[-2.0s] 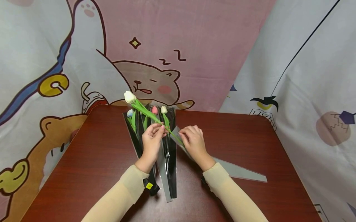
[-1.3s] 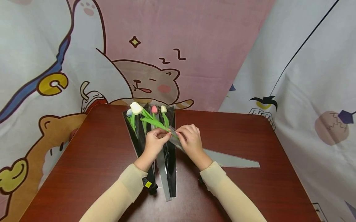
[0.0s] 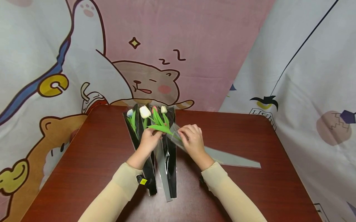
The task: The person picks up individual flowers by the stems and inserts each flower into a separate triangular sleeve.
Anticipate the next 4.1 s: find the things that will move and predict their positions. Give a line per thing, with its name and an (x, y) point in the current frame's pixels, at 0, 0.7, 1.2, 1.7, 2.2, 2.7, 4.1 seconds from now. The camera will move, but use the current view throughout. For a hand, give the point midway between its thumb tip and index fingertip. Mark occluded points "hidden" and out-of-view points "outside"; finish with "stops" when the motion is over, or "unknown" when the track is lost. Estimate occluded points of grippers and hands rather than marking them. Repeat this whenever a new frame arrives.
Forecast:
white tulip with green leaves: (159, 126) (160, 125) (165, 128) (171, 132) (174, 135) (174, 136) (178, 137)
left hand: (166, 127) (157, 122) (162, 126) (166, 129) (170, 132) (162, 132) (167, 131)

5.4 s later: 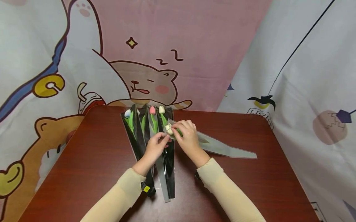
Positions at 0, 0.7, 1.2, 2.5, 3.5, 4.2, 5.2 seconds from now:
white tulip with green leaves: (178, 133) (176, 130) (170, 125) (179, 114) (182, 127) (180, 125) (179, 125)
gray triangular flower sleeve: (208, 144) (193, 139) (184, 137) (182, 145) (184, 156) (183, 152) (182, 152)
left hand: (171, 137) (160, 130) (167, 130) (175, 126) (179, 140) (178, 138) (156, 131)
right hand: (173, 128) (198, 131) (194, 134) (191, 136) (193, 143) (191, 141) (207, 147)

